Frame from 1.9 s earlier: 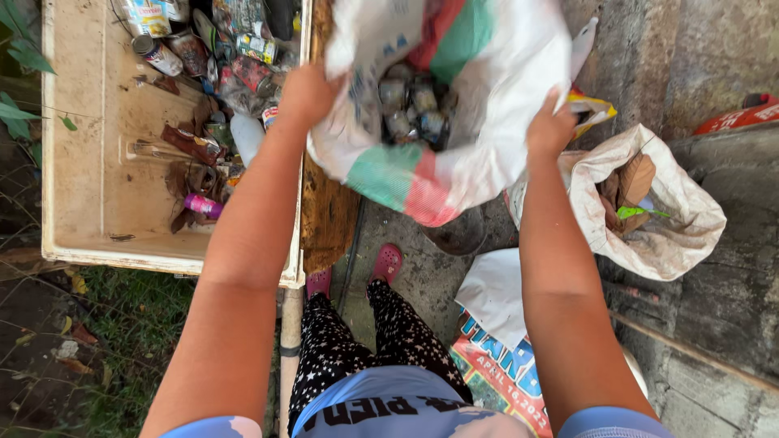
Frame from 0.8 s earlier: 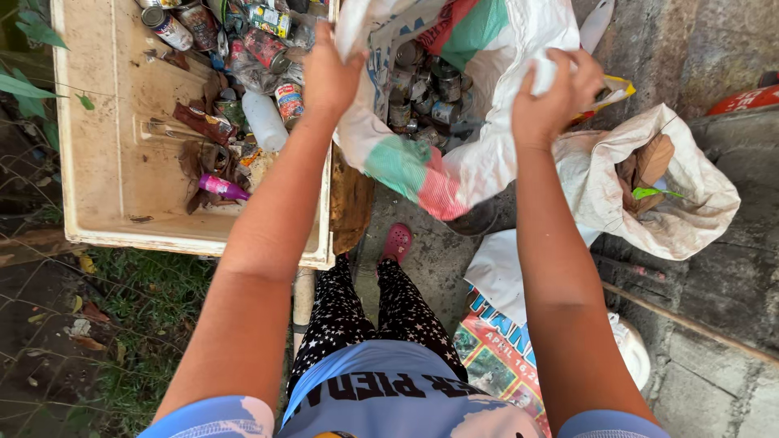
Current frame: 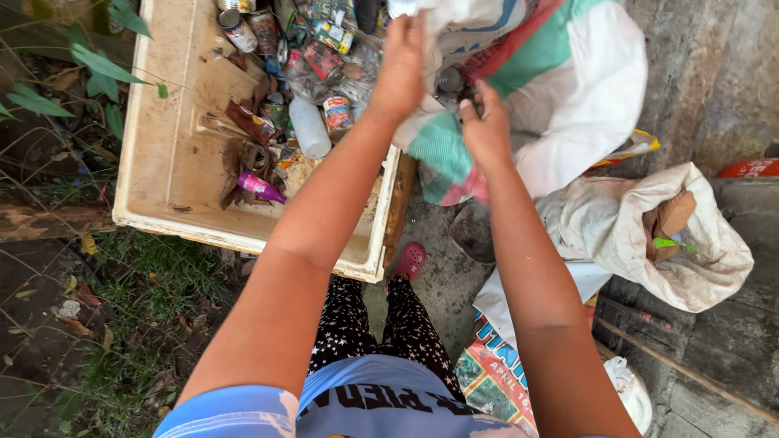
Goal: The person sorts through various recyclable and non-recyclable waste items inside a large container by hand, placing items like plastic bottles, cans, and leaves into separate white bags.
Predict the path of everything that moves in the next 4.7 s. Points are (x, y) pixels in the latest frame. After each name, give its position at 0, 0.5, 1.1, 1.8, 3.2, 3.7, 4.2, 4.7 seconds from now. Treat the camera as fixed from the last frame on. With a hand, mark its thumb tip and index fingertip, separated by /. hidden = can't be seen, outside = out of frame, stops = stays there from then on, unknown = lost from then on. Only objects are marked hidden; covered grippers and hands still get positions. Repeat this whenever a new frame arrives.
white woven sack with green and red stripes: (517, 91) (502, 76) (500, 89) (509, 73) (493, 41) (491, 47) (502, 46) (511, 48)
tin can with red, blue and orange label: (337, 116) (337, 116) (337, 116) (337, 116) (340, 115) (338, 113) (326, 8) (476, 19)
left hand: (408, 79)/(415, 21) (411, 71)/(414, 35) (428, 61)/(404, 46) (278, 92)/(282, 99) (354, 142)/(324, 122) (363, 135)/(315, 117) (327, 36)/(288, 30) (415, 8)/outside
right hand: (463, 102)/(477, 82) (431, 112)/(430, 93) (424, 177)/(418, 166) (418, 56)/(415, 11) (408, 48)/outside (419, 43)/outside (425, 31)/outside (428, 32)/outside

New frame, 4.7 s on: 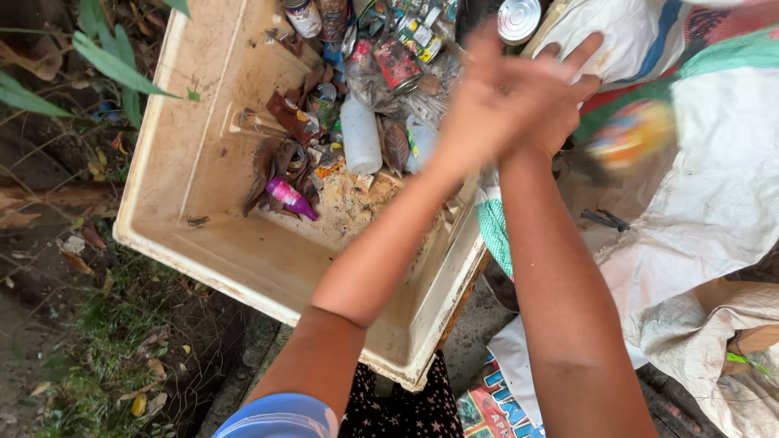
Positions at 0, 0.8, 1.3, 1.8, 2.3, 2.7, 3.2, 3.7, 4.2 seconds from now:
white woven sack with green and red stripes: (651, 158) (667, 130) (657, 126) (662, 141) (659, 133) (656, 115) (653, 122) (654, 125) (658, 148)
tin can with yellow and green label: (419, 38) (425, 50) (420, 36) (693, 92) hidden hidden hidden hidden hidden
rusty tin can with red label: (397, 64) (397, 64) (397, 64) (397, 64) (397, 64) (400, 50) (383, 60) (394, 47) (696, 114)
left hand: (545, 90)/(535, 54) (423, 60)/(412, 51) (416, 60)/(412, 52) (587, 106)/(593, 47) (398, 92)/(388, 88) (397, 80)/(397, 78) (369, 72)/(364, 64) (354, 76)/(362, 74) (512, 36)/(527, 8)
right hand: (540, 95)/(560, 45) (539, 104)/(563, 50) (536, 94)/(558, 39) (523, 81)/(558, 46) (541, 95)/(564, 41) (536, 102)/(559, 43) (541, 95)/(559, 38) (536, 91)/(553, 36) (546, 89)/(567, 44)

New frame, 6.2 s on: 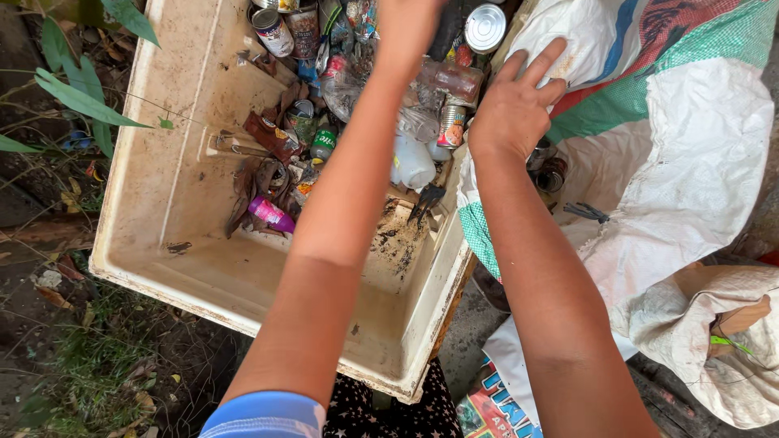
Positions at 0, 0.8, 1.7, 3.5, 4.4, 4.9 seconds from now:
white woven sack with green and red stripes: (627, 152) (610, 141) (620, 137) (607, 153) (591, 154) (599, 143)
small translucent white plastic jug: (411, 161) (401, 155) (391, 143) hidden hidden hidden
left hand: outside (426, 171)/(388, 177) (405, 143)/(363, 159) (381, 40)/(372, 37) (399, 196)/(406, 187) unknown
right hand: (514, 102)/(532, 51) (501, 103)/(517, 48) (500, 95)/(518, 43) (504, 101)/(516, 53) (510, 100)/(521, 52) (501, 83)/(513, 40)

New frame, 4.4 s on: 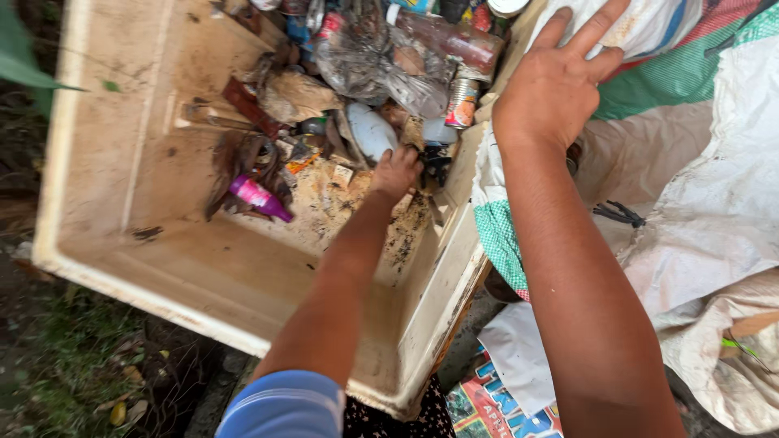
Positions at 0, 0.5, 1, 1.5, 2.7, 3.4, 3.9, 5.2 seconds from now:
white woven sack with green and red stripes: (651, 152) (662, 138) (675, 132) (680, 117) (668, 139) (644, 144) (649, 147) (672, 128)
brown sauce bottle with white cap: (450, 39) (450, 39) (450, 39) (450, 39) (409, 103) (346, 190) (346, 174) (346, 174)
magenta plastic bottle: (259, 197) (259, 197) (259, 197) (259, 197) (259, 197) (259, 197) (245, 182) hidden
right hand: (554, 75)/(577, 10) (545, 51)/outside (551, 66)/outside (538, 80)/(568, 12) (555, 81)/(582, 10) (558, 70)/outside (568, 75)/outside (561, 56)/outside

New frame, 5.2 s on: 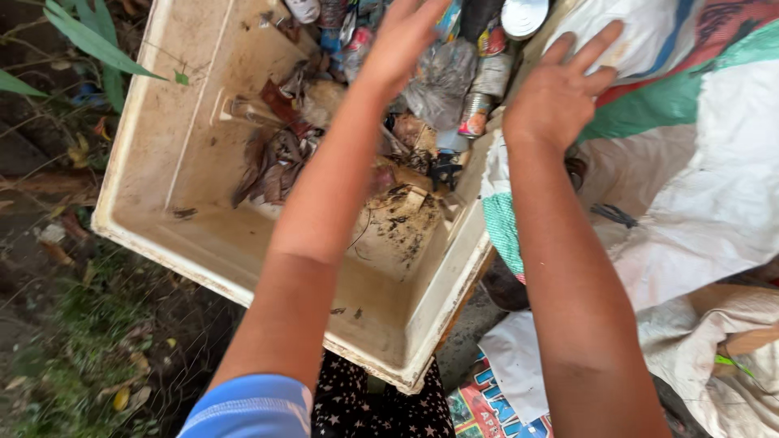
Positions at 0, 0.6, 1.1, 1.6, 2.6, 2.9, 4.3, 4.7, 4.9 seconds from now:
white woven sack with green and red stripes: (651, 146) (597, 149) (589, 132) (594, 127) (598, 123) (606, 115) (584, 130) (495, 206) (495, 206)
reddish-brown sauce wrapper: (285, 107) (285, 107) (263, 98) (272, 101) (268, 96) (279, 94) (294, 151) (288, 161) (288, 161)
left hand: (446, 6)/outside (295, 153)/(294, 150) (298, 103)/(278, 89) (322, 114)/(311, 102) (301, 96)/(261, 114) (303, 100)/(278, 109) (291, 152)/(270, 157) (227, 129)/(217, 129) (217, 130)/(208, 125)
right hand: (558, 83)/(578, 35) (528, 84)/(573, 22) (536, 75)/(582, 26) (535, 77)/(579, 26) (540, 73)/(580, 30) (536, 78)/(578, 25) (509, 63)/outside (318, 172)/(318, 140) (311, 207)/(318, 178)

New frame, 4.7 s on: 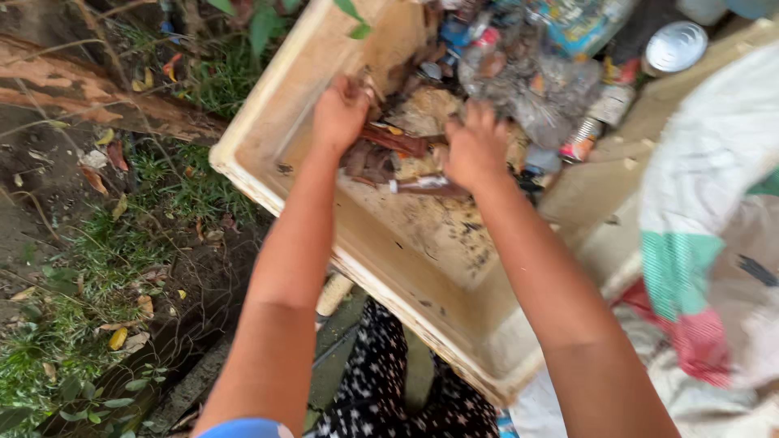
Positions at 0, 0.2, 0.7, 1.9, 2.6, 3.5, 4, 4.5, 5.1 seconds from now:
brown sauce bottle with white cap: (426, 186) (426, 186) (466, 158) (398, 98) stops
reddish-brown sauce wrapper: (396, 140) (396, 140) (394, 116) (390, 62) (377, 64) (362, 51) (369, 56) (399, 61) (376, 74)
large tan dry leaf: (428, 109) (428, 109) (428, 109) (428, 109) (413, 68) (373, 55) (376, 61) (420, 73) (401, 41)
bunch of dark brown dry leaves: (368, 162) (368, 162) (368, 162) (368, 162) (368, 162) (375, 129) (390, 138) (388, 66) (375, 72)
left hand: (369, 91)/(355, 89) (363, 90)/(350, 82) (371, 77)/(360, 67) (358, 80)/(365, 71) (380, 106)/(364, 81) (351, 69)/(342, 48) (352, 72)/(332, 39) (368, 87)/(372, 57) (395, 100)/(371, 60)
right hand: (440, 158)/(448, 127) (411, 191)/(420, 164) (406, 165)/(424, 129) (421, 132)/(423, 118) (394, 88)/(415, 80) (372, 163)/(357, 141) (397, 133)/(402, 138) (385, 85)/(384, 82) (391, 81)/(397, 81)

